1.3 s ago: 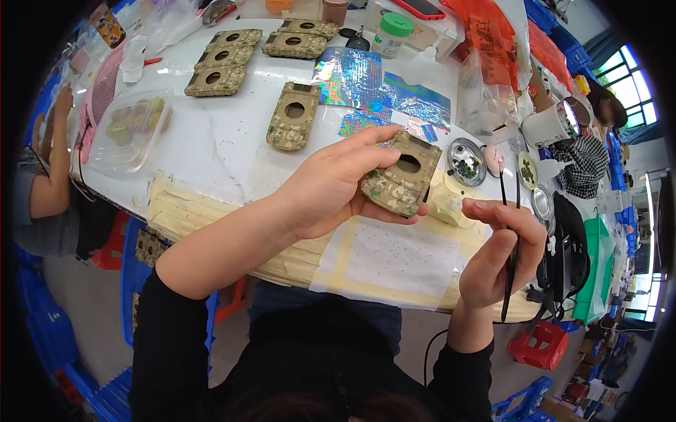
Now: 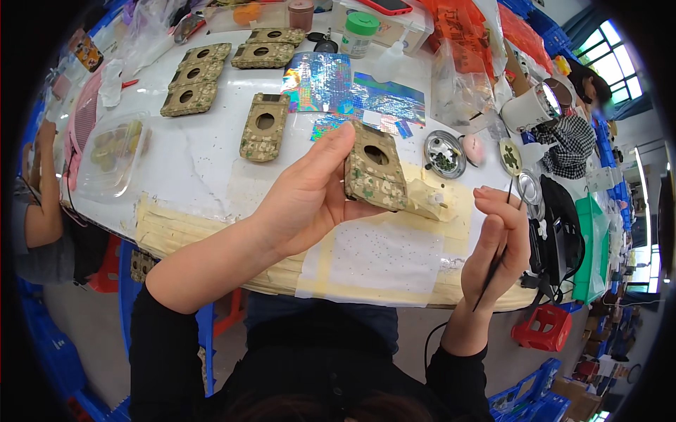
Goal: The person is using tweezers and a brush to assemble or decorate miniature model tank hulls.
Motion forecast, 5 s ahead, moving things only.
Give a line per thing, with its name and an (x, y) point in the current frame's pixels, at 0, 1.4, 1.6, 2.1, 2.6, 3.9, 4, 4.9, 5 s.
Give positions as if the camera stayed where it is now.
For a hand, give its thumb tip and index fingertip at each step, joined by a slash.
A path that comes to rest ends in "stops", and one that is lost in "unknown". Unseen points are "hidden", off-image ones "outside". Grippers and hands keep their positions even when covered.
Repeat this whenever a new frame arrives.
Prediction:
camouflage model tank hull: (375, 167) (382, 193) (381, 193) (381, 193) hidden (371, 172) (333, 137) (232, 123) (227, 124)
black tweezers: (497, 248) (474, 228) (472, 229) (471, 228) (472, 227) (484, 228) (487, 229) (475, 262) (449, 279)
thin needle-like glue brush: (470, 195) (430, 206) (429, 206) (427, 205) (429, 205) hidden hidden hidden hidden
left hand: (342, 123)/(386, 142) (357, 143)/(394, 166) stops
right hand: (483, 209)/(480, 204) (454, 199)/(442, 196) (452, 201)/(442, 196) (449, 199)/(440, 196) (450, 197)/(440, 195) (471, 194)/(474, 193) (477, 193)/(476, 192) (475, 233)/(458, 216) (425, 257)/(426, 248)

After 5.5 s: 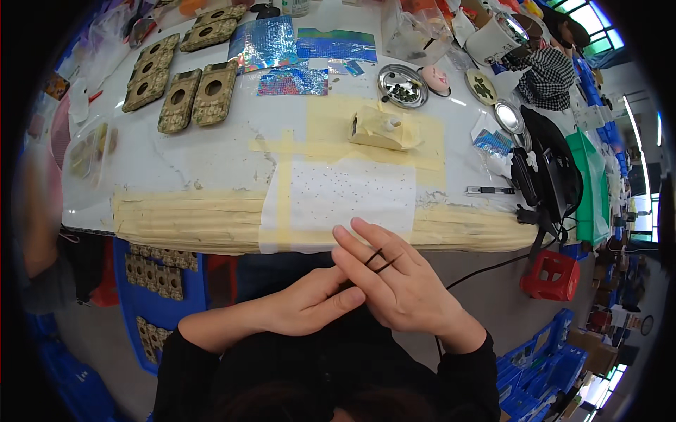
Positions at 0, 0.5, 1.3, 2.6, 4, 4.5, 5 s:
black tweezers: (377, 264) (379, 272) (408, 280) (403, 271) (396, 283) stops
slim metal craft knife: (490, 191) (483, 190) (459, 248) (469, 244) (452, 251) stops
left hand: (361, 294)/(376, 289) (399, 300)/(411, 291) (404, 262)/(410, 293) (409, 270)/(418, 284) (406, 265)/(409, 280) (406, 254)/(401, 281) (404, 248)/(407, 279)
right hand: (360, 286)/(340, 250) (487, 195)/(484, 185) (453, 258)/(445, 234) (459, 252)/(457, 229) (444, 261)/(437, 235) (444, 257)/(435, 232) (440, 256)/(433, 231)

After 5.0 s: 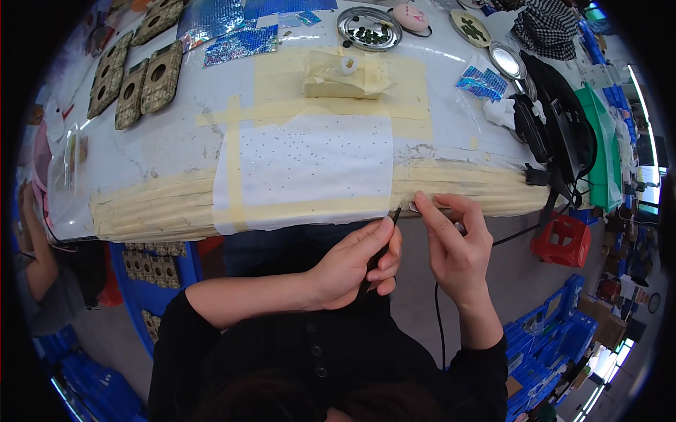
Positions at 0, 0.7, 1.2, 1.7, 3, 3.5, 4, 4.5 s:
camouflage model tank hull: (157, 23) (157, 23) (157, 23) (157, 23) (166, 20) (273, 90) (276, 30) (241, 64)
black tweezers: (378, 254) (374, 255) (381, 258) (341, 261) (501, 206) (377, 131) (450, 102) (418, 93)
slim metal craft knife: (445, 217) (443, 218) (491, 159) (494, 165) stops
left hand: (389, 216)/(393, 252) (383, 213)/(379, 250) (391, 234)/(392, 269) (309, 171)/(348, 225) (157, 37)/(156, 25) (220, 114)/(214, 79) (174, 42)/outside (197, 46)/(253, 37)
right hand: (435, 223)/(422, 194) (433, 225)/(422, 197) (485, 159)/(481, 132) (354, 278)/(360, 265) (518, 240)/(478, 143) (273, 169)/(336, 116) (293, 110)/(405, 58) (376, 69)/(381, 50)

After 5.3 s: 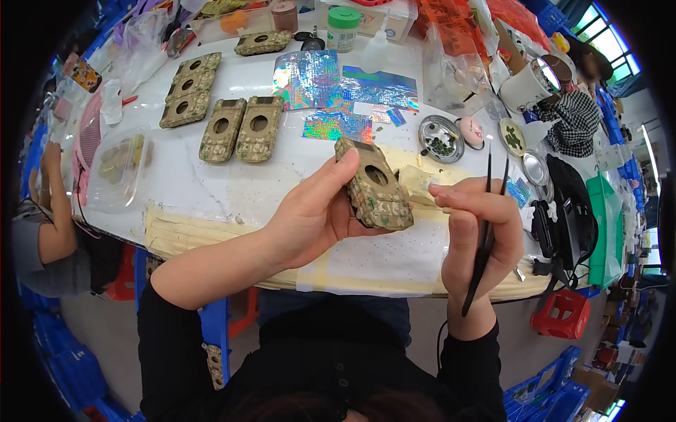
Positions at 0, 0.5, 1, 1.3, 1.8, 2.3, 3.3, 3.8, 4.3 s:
camouflage model tank hull: (373, 185) (375, 187) (375, 188) (370, 183) (349, 154) (344, 150) stops
black tweezers: (485, 238) (465, 227) (464, 227) (498, 226) (477, 221) (429, 263) (403, 229) (404, 229) (464, 226)
thin needle-like glue brush: (438, 209) (421, 202) (419, 200) (458, 191) hidden hidden hidden hidden hidden
left hand: (348, 146)/(390, 161) (348, 149)/(393, 163) (349, 150)/(392, 163) (342, 148)/(384, 160) (316, 123)/(362, 128) (310, 119)/(358, 122) unknown
right hand: (446, 209)/(453, 198) (440, 205)/(436, 198) (431, 201)/(434, 196) (477, 188)/(479, 190) (443, 192)/(471, 168) (392, 263)/(397, 244) (367, 236)/(373, 233) (369, 235)/(374, 233) (442, 221)/(447, 219)

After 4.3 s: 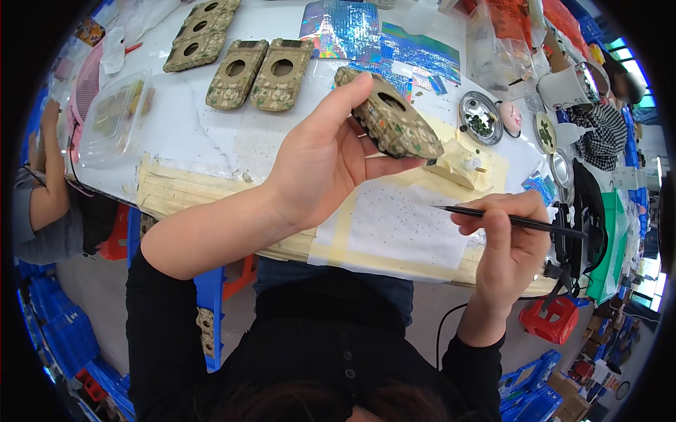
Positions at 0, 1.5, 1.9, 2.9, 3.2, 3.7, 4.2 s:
camouflage model tank hull: (390, 114) (397, 136) hidden hidden (397, 136) stops
black tweezers: (509, 220) (512, 189) (511, 191) (505, 199) stops
left hand: (357, 74)/(406, 88) (373, 91)/(413, 111) unknown
right hand: (488, 211)/(492, 209) (479, 169)/(478, 168) (476, 174)/(479, 168) (456, 183)/(470, 173) stops

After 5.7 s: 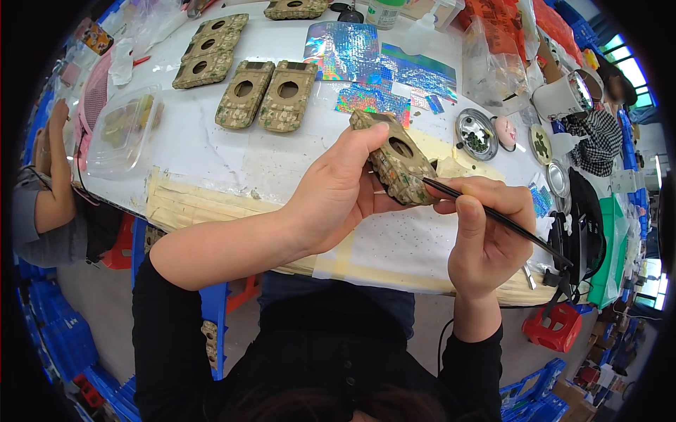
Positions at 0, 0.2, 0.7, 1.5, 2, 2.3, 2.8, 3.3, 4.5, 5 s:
camouflage model tank hull: hidden (396, 158) (396, 158) (396, 157) (396, 157) (396, 158) (397, 156) (407, 169) (409, 173) (410, 176)
black tweezers: (495, 214) (495, 214) (495, 213) (497, 211) (507, 217) (535, 236) (498, 216) (512, 219) (509, 212) (503, 208)
thin needle-like glue brush: hidden hidden hidden hidden hidden hidden (472, 180) (465, 186) (461, 185) (454, 181)
right hand: (448, 203)/(465, 191) (448, 203)/(465, 192) (449, 202)/(465, 191) (451, 199)/(471, 189) (483, 207)/(497, 192) (521, 199)/(524, 194) (481, 186)/(492, 181) (473, 185)/(482, 183) (483, 174)/(476, 177) (475, 170)/(470, 175)

